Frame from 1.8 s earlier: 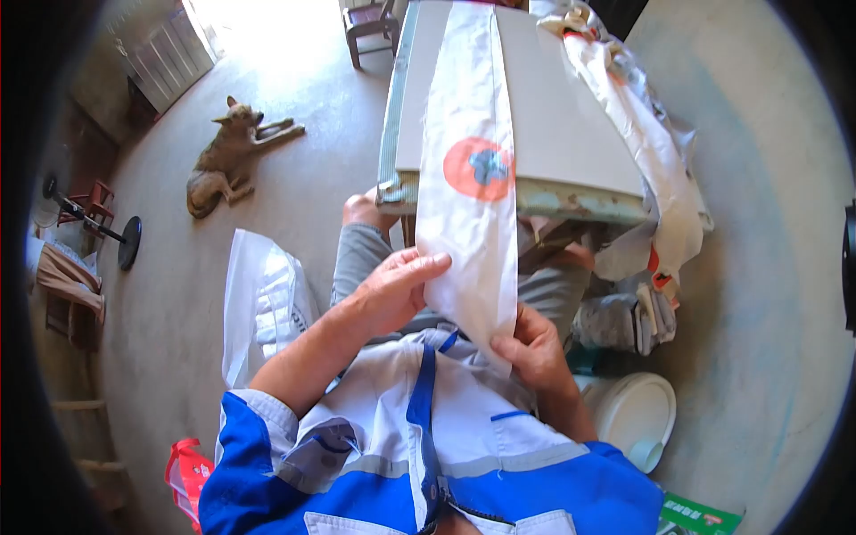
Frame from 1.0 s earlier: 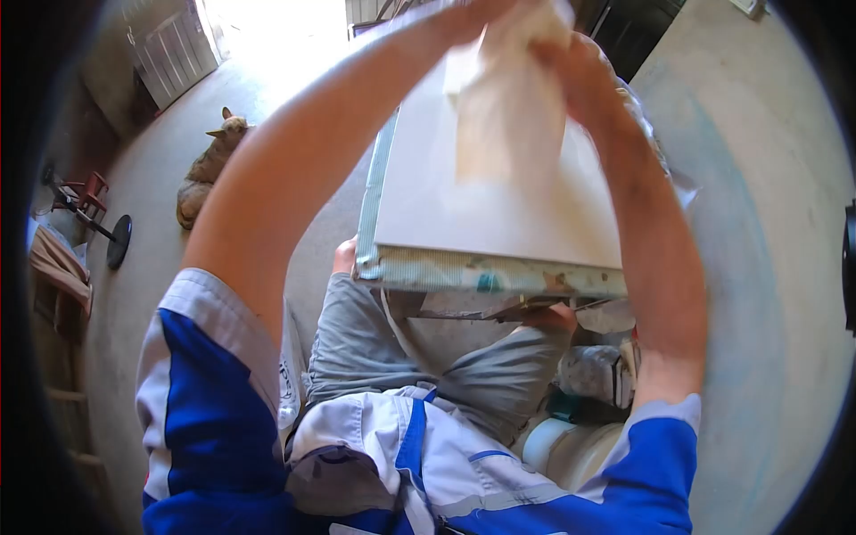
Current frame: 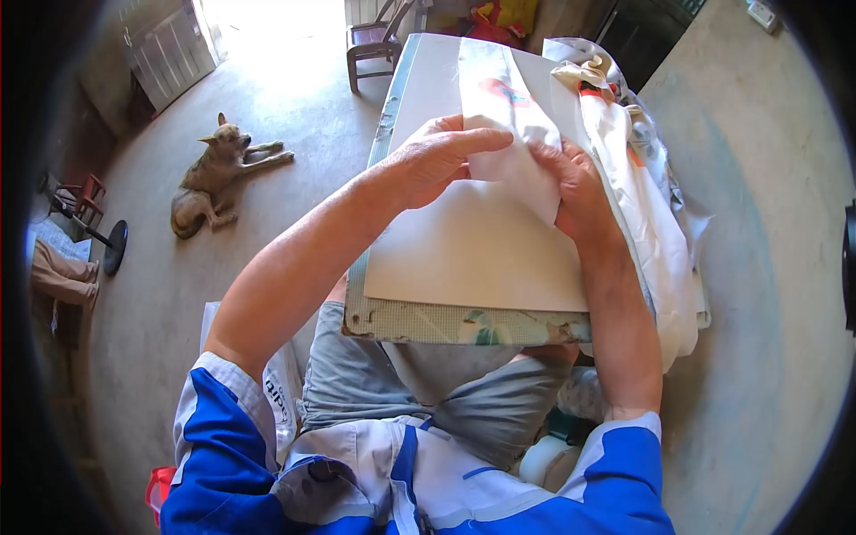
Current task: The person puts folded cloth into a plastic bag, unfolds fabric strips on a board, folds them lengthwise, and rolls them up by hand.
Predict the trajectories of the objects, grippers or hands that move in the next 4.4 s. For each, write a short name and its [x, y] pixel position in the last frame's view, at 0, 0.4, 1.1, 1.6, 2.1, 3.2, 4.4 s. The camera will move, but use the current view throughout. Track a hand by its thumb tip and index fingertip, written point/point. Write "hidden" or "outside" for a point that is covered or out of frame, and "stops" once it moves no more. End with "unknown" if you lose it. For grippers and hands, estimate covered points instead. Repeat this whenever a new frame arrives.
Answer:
white fabric strip with orange fruit print: [508, 118] [494, 137] [488, 182] [480, 190] [440, 182] [480, 209] [481, 193]
left hand: [504, 132]/[509, 134] [479, 165]/[478, 174] [449, 246]/[443, 191] [446, 286]/[444, 273] [444, 346]/[438, 292] [450, 320]/[452, 279] [439, 298]/[441, 286]
right hand: [536, 142]/[518, 132] [534, 160]/[517, 145] [523, 254]/[535, 212] [517, 270]/[526, 253] [545, 295]/[526, 269] [533, 320]/[522, 302] [533, 309]/[530, 301]

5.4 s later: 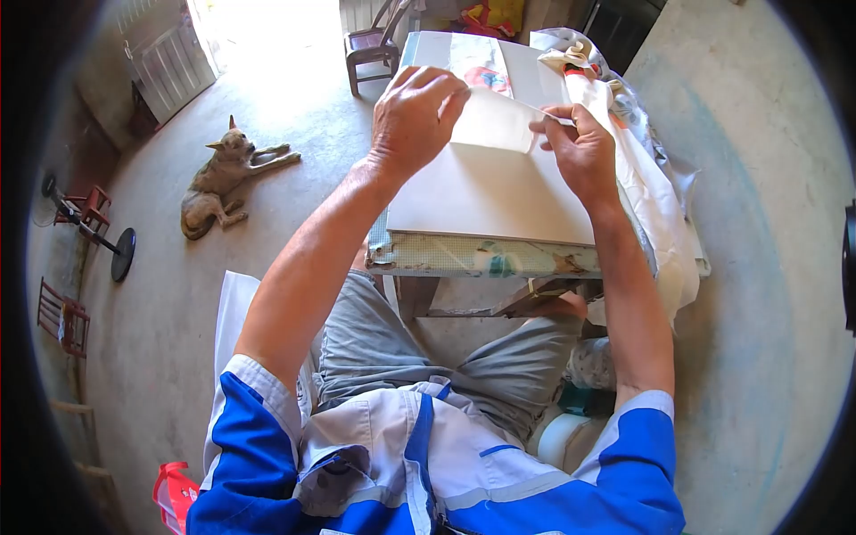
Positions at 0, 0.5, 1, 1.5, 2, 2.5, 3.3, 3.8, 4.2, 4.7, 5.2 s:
white fabric strip with orange fruit print: [487, 91] [481, 111] stops
left hand: [462, 98]/[458, 90] [445, 185]/[447, 179] [444, 183]/[442, 176] [443, 185]/[438, 178] [451, 184]/[444, 178] [455, 182]/[435, 183] [459, 184]/[461, 175] [457, 189]/[464, 184] [458, 187]/[464, 185] [472, 197]/[464, 183] [465, 189]/[469, 180]
right hand: [545, 125]/[543, 118] [531, 194]/[528, 186] [532, 196]/[533, 192] [529, 199]/[526, 189] [532, 190]/[533, 190] [528, 185]/[534, 192] [528, 188]/[538, 176] [538, 190]/[535, 179] [506, 201]/[501, 177] [516, 195]/[512, 186] [521, 205]/[520, 189]

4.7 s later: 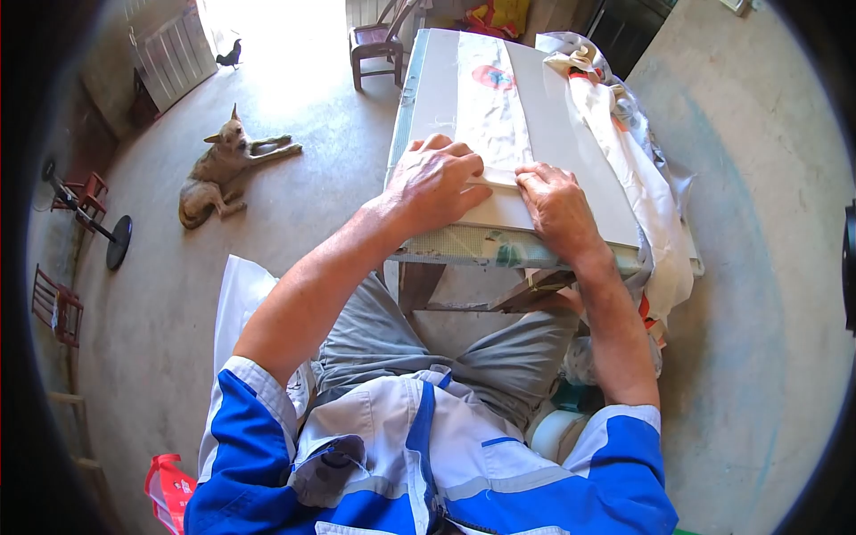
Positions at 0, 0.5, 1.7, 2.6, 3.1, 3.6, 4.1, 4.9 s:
left hand: [483, 188]/[474, 175] [475, 180]/[478, 173] [465, 176]/[463, 161] [462, 173]/[459, 149] [461, 175]/[462, 170] [465, 179]/[459, 172] [494, 195]/[502, 172] [523, 251]/[526, 198]
right hand: [524, 188]/[519, 180] [528, 198]/[528, 183] [544, 191]/[541, 182] [536, 179]/[545, 177] [478, 209]/[490, 170] [475, 252]/[503, 186] [477, 248]/[509, 187] [490, 244]/[507, 191]

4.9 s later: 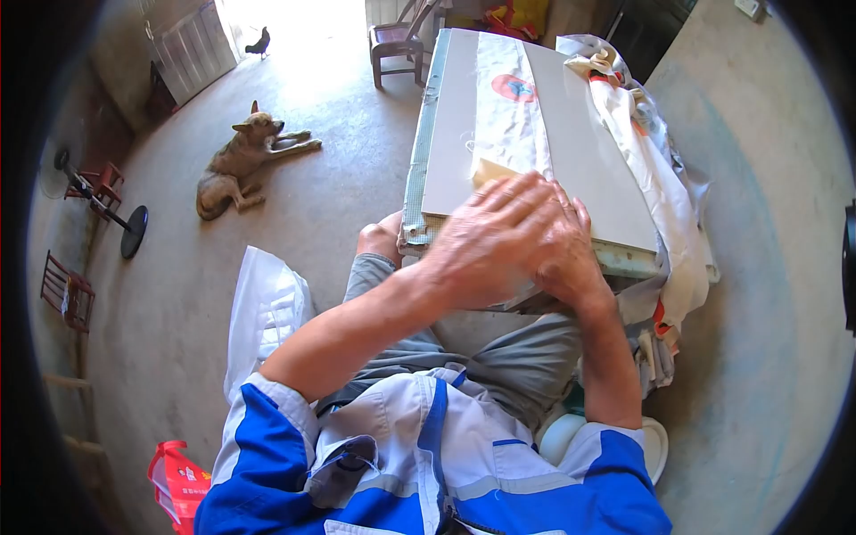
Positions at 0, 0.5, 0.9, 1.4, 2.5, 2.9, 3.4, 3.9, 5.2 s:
left hand: [545, 251]/[549, 198] [548, 232]/[516, 172] [516, 204]/[506, 179] [509, 190]/[504, 181] [490, 165]/[481, 149] [488, 167]/[479, 148] [491, 169]/[487, 165] [493, 169]/[488, 163] [513, 184]/[510, 170]
right hand: [511, 243]/[529, 192] [509, 241]/[528, 186] [548, 210]/[544, 188] [556, 192]/[556, 182] [559, 180]/[565, 168] [556, 179]/[567, 165] [560, 178]/[569, 162] [480, 231]/[515, 172] [553, 185]/[551, 174]

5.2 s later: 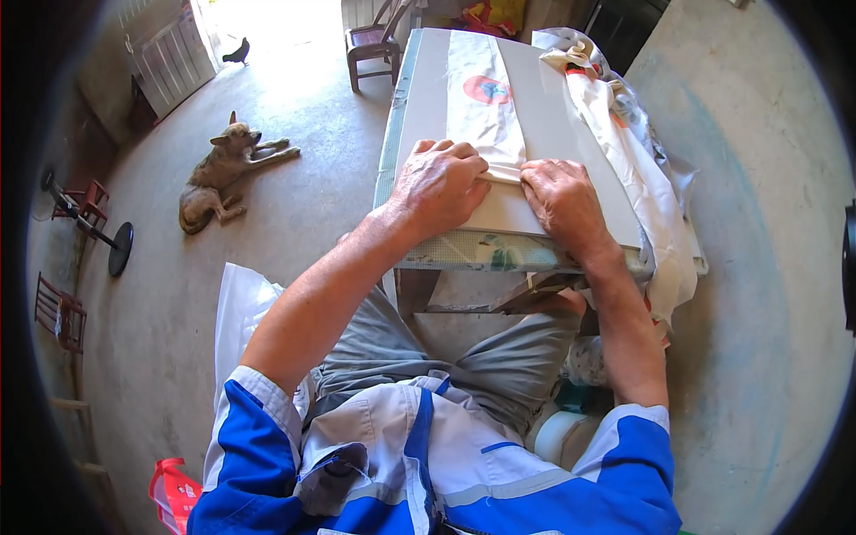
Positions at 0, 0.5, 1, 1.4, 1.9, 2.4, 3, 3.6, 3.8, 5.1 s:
left hand: [484, 187]/[480, 172] [479, 178]/[478, 173] [462, 175]/[455, 162] [464, 177]/[451, 156] [461, 177]/[455, 159] [460, 177]/[449, 157] [495, 190]/[507, 158] [491, 217]/[472, 176] [481, 207]/[472, 183] [463, 168]/[453, 150]
right hand: [527, 185]/[525, 173] [529, 189]/[528, 176] [530, 182]/[535, 165] [527, 182]/[540, 168] [529, 185]/[545, 165] [444, 244]/[465, 177] [492, 237]/[522, 180] [502, 227]/[519, 181] [519, 208]/[521, 180] [529, 176]/[534, 159]

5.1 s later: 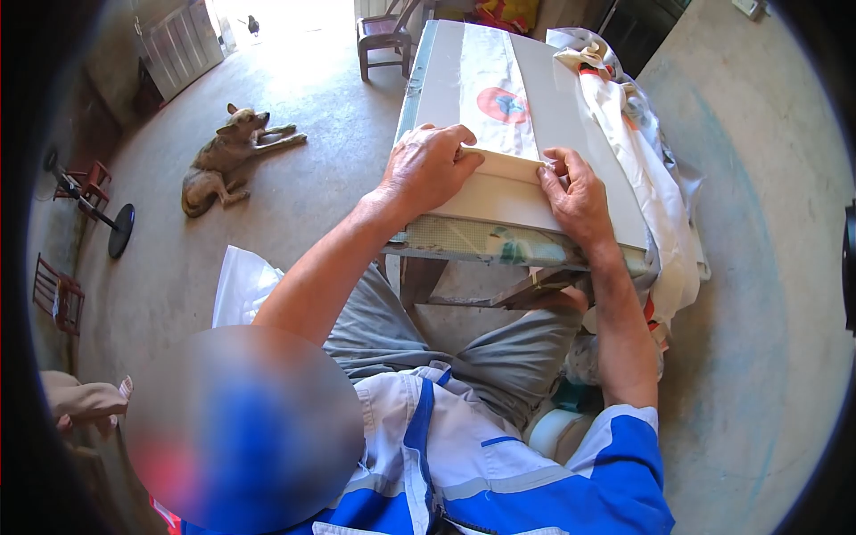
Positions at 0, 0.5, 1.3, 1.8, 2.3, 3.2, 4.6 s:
left hand: [477, 159]/[468, 141] [475, 160]/[461, 135] [473, 165]/[454, 140] [544, 206]/[524, 159] [518, 197]/[494, 162] [487, 171]/[488, 165] [474, 165]/[462, 142]

